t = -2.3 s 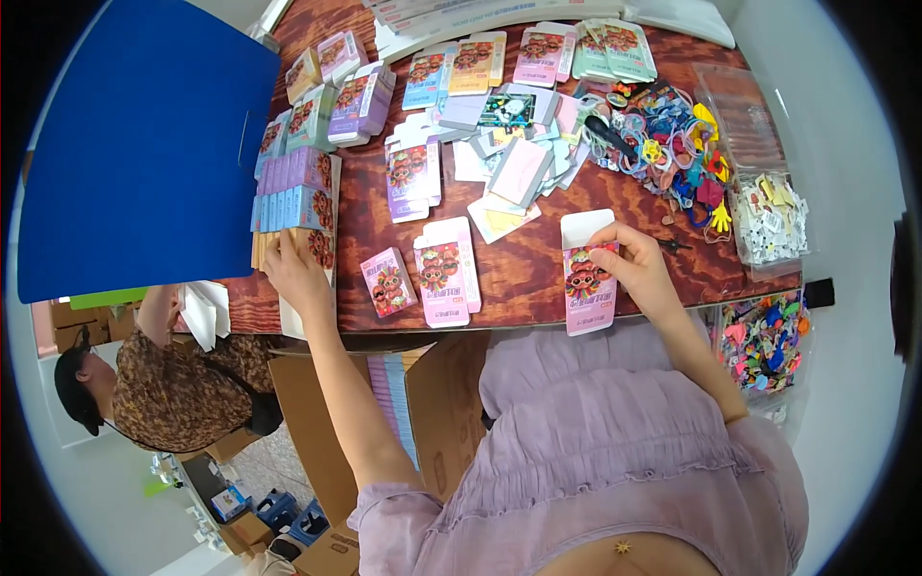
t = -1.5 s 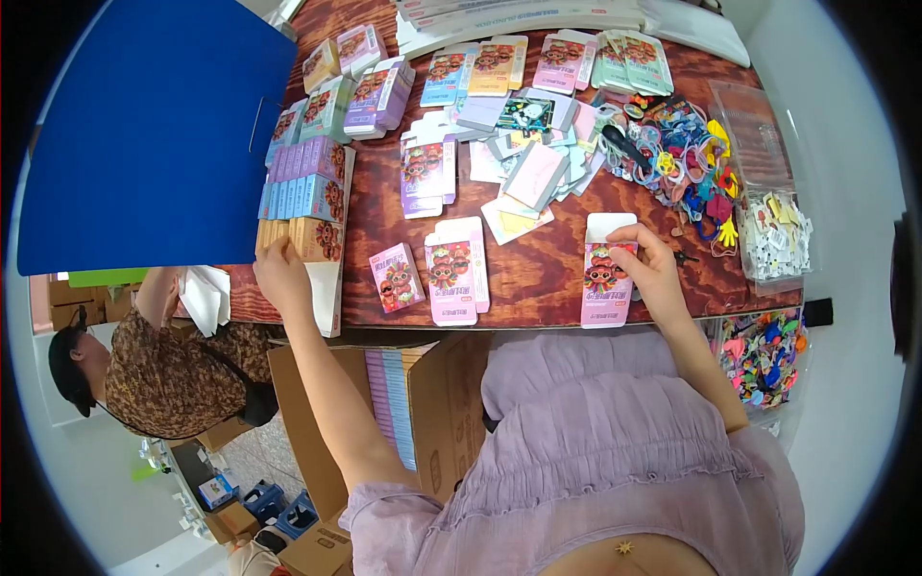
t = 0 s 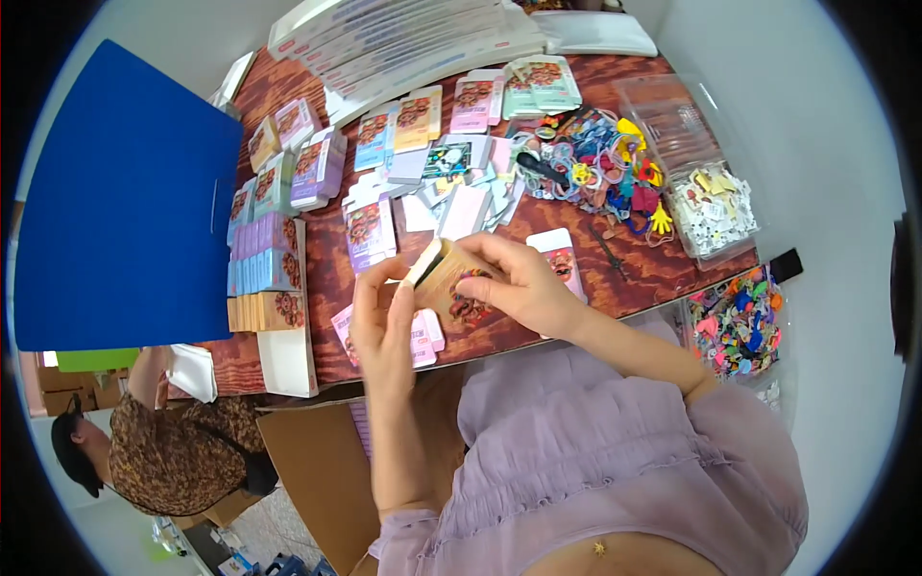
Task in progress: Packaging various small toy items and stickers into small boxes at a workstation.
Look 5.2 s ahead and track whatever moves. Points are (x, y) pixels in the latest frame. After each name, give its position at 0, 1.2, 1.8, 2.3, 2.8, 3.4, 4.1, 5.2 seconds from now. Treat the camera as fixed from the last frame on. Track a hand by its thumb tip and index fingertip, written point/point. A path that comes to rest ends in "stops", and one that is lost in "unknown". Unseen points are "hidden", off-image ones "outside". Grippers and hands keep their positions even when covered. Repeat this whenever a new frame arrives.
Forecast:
orange cartoon box: (454, 284) (493, 288) (485, 287) (496, 288) (483, 280) (362, 354) (285, 318) (277, 313)
left hand: (413, 292)/(398, 269) (514, 295)/(457, 255) (508, 294)/(451, 261) (514, 299)/(455, 257) (519, 293)/(444, 254) (368, 365)/(342, 339) (226, 342)/(216, 339) (245, 313)/(230, 329)
right hand: (458, 298)/(441, 262) (515, 285)/(510, 269) (515, 287)/(508, 274) (519, 293)/(499, 267) (510, 293)/(493, 261) (431, 340)/(392, 301) (303, 302)/(286, 299) (319, 327)/(304, 313)

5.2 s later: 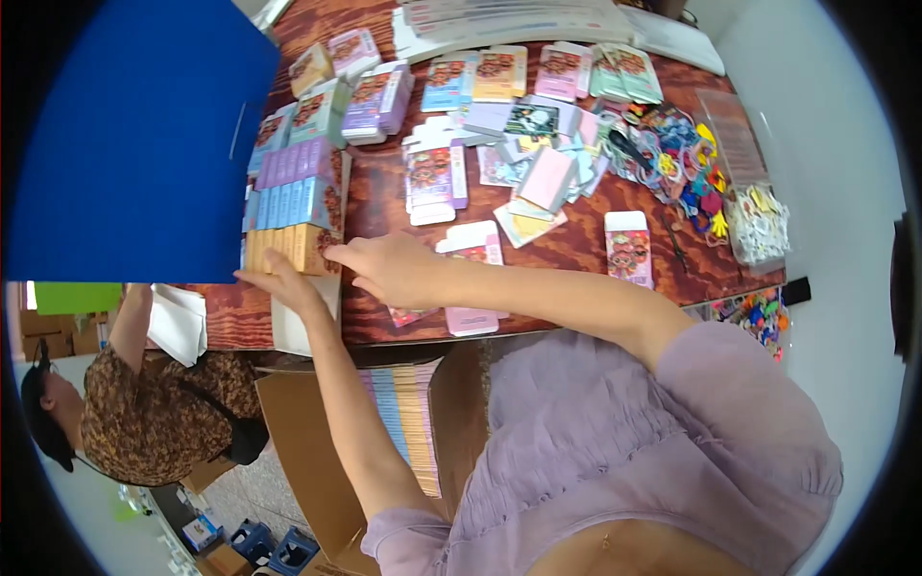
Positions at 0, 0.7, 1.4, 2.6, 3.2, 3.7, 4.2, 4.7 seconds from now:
pink cartoon box: (628, 252) (631, 267) (625, 255) (649, 276) (638, 290) (635, 285) (635, 294) (629, 299)
left hand: (266, 250)/(241, 270) (581, 283)/(564, 260) (598, 272)/(592, 242) (610, 298)/(600, 265) (600, 300)/(568, 245) (607, 299)/(589, 246) (611, 305)/(597, 247) (604, 305)/(596, 255)
right hand: (365, 276)/(347, 257) (639, 253)/(646, 231) (633, 253)/(632, 222) (656, 277)/(655, 232) (643, 283)/(639, 256) (642, 279)/(641, 266) (632, 262)/(630, 261) (638, 288)/(629, 276)

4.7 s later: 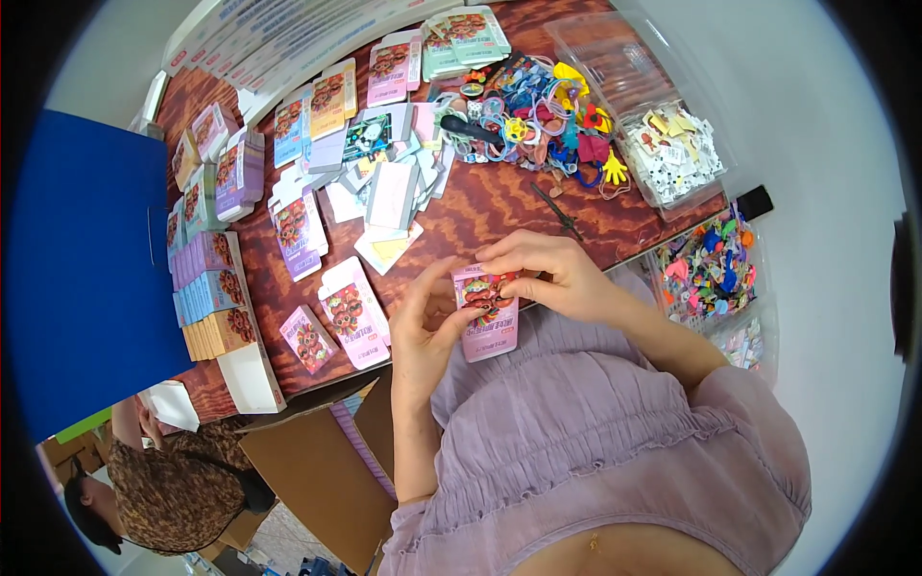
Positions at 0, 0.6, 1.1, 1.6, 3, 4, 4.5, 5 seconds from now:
pink cartoon box: (487, 307) (381, 299) (410, 296) (437, 284) (476, 265) (454, 261) (456, 270) (454, 273)
shiny lilac card: (390, 194) (390, 194) (424, 205) (464, 218) hidden hidden hidden hidden
small blue-grey disc: hidden (533, 266) (533, 266) hidden (505, 240) hidden hidden hidden
blue illustrated trading card: hidden hidden hidden hidden hidden (543, 69) (523, 262) (568, 241)
left hand: (478, 310)/(452, 263) (433, 298)/(364, 272) (446, 307)/(387, 282) (458, 296)/(403, 259) (485, 287)/(445, 241) (476, 287)/(427, 244) (481, 292)/(445, 242) (468, 296)/(429, 243)
right hand: (505, 286)/(491, 276) (402, 259)/(405, 255) (413, 174)/(416, 164) (485, 196)/(490, 199) (500, 250)/(507, 238) (533, 63)/(536, 55) (525, 250)/(509, 243) (583, 238)/(597, 209)

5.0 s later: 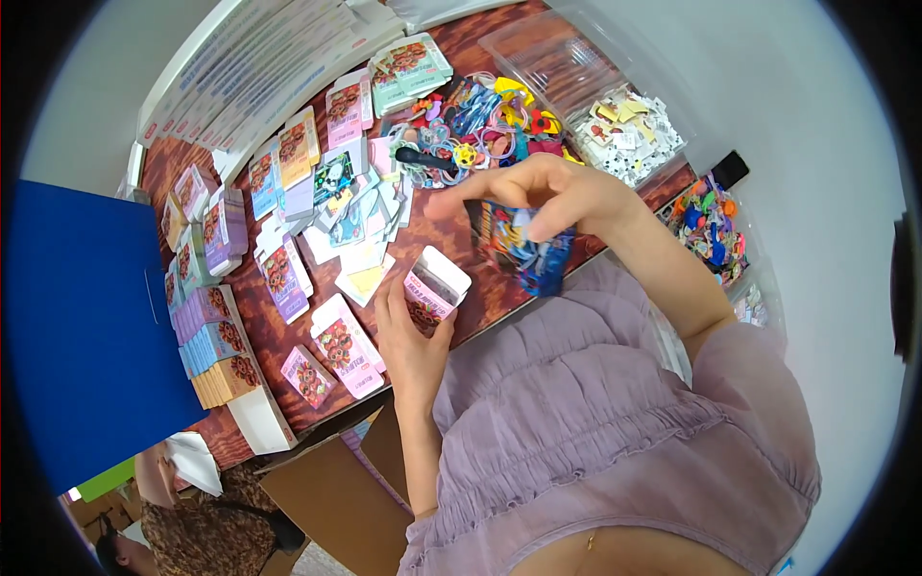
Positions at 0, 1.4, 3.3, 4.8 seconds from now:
pink cartoon box: (431, 294) (467, 271) (461, 270) (500, 282)
small cartoon sticker: hidden hidden (644, 124) (540, 210)
left hand: (448, 314)/(402, 269) (492, 291)/(445, 250) (488, 292)/(441, 252) (510, 316)/(479, 262)
right hand: (529, 241)/(544, 209) (592, 150)/(594, 150) (639, 135)/(645, 138) (573, 215)/(561, 213)

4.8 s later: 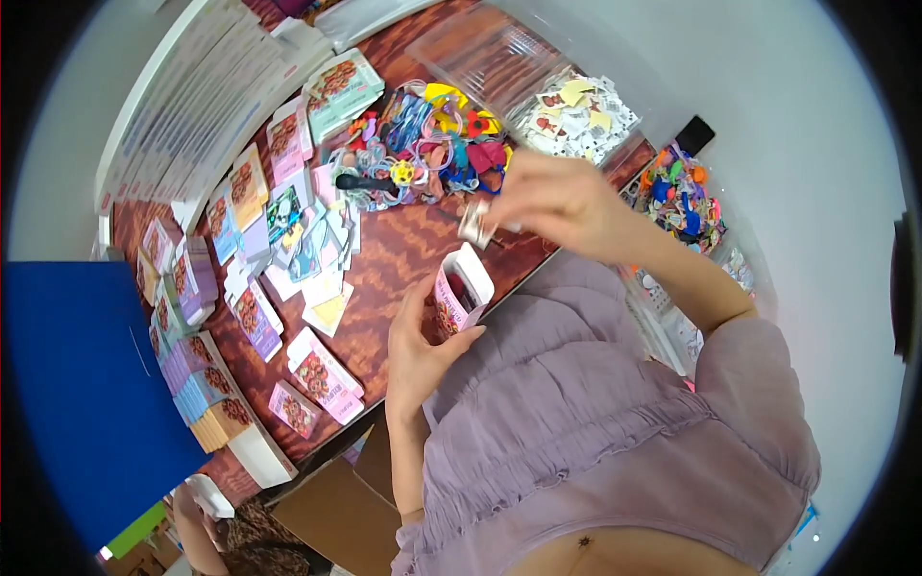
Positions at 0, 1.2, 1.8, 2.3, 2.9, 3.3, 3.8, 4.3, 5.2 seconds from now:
pink cartoon box: (458, 295) (565, 152) (553, 197) (513, 197) (483, 210) (465, 212) (435, 248) (423, 304) (439, 324)
small cartoon sticker: (477, 223) (602, 125) (564, 145) (528, 164) (494, 173) hidden hidden hidden hidden
left hand: (472, 328)/(435, 278) (555, 195)/(544, 128) (545, 238)/(537, 167) (529, 223)/(482, 163) (520, 232)/(457, 177) (490, 237)/(424, 190) (441, 282)/(387, 241) (429, 323)/(386, 277) (441, 331)/(380, 287)
right hand: (513, 222)/(500, 223) (636, 126)/(624, 115) (593, 208)/(586, 196) (525, 167)/(528, 156) (502, 184)/(498, 165) (489, 238)/(486, 213) (467, 225)/(454, 182) (433, 259)/(424, 256) (431, 285)/(435, 282)

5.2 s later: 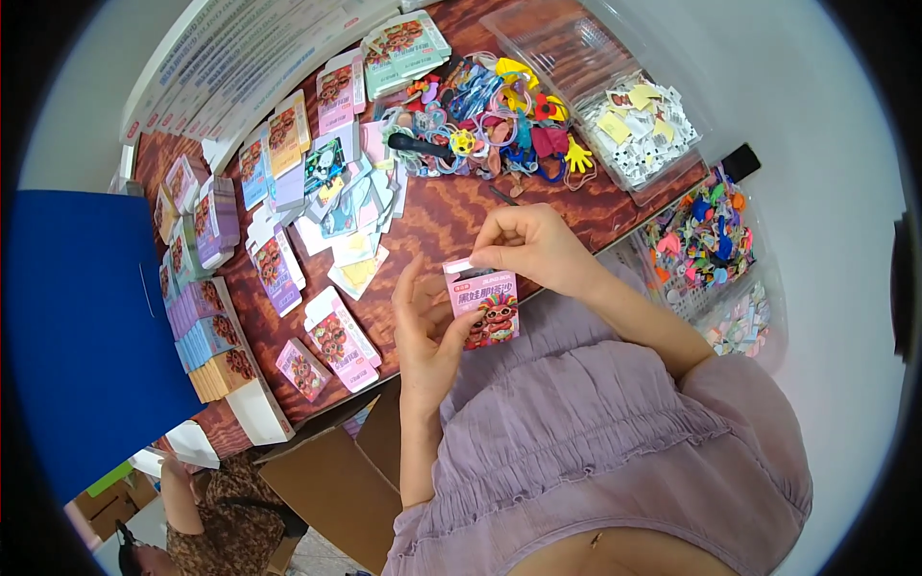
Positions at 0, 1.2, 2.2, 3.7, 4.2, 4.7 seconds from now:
pink cartoon box: (484, 305) (287, 365) (273, 371) stops
pink cartoon box: (337, 341) (337, 341) (407, 336) (420, 301) (364, 312) (375, 304)
green and black trading card: (323, 164) (323, 164) (323, 164) (323, 164) (316, 172) (384, 195)
left hand: (476, 311)/(419, 255) (309, 358)/(264, 369) (419, 350)/(431, 309) (407, 321)/(374, 281) (354, 326)/(329, 289) (392, 316)/(341, 287)
right hand: (475, 263)/(479, 260) (417, 316)/(408, 305) (413, 316)/(402, 314) (429, 259)/(422, 253) (333, 178)/(327, 155) (405, 193)/(386, 168)

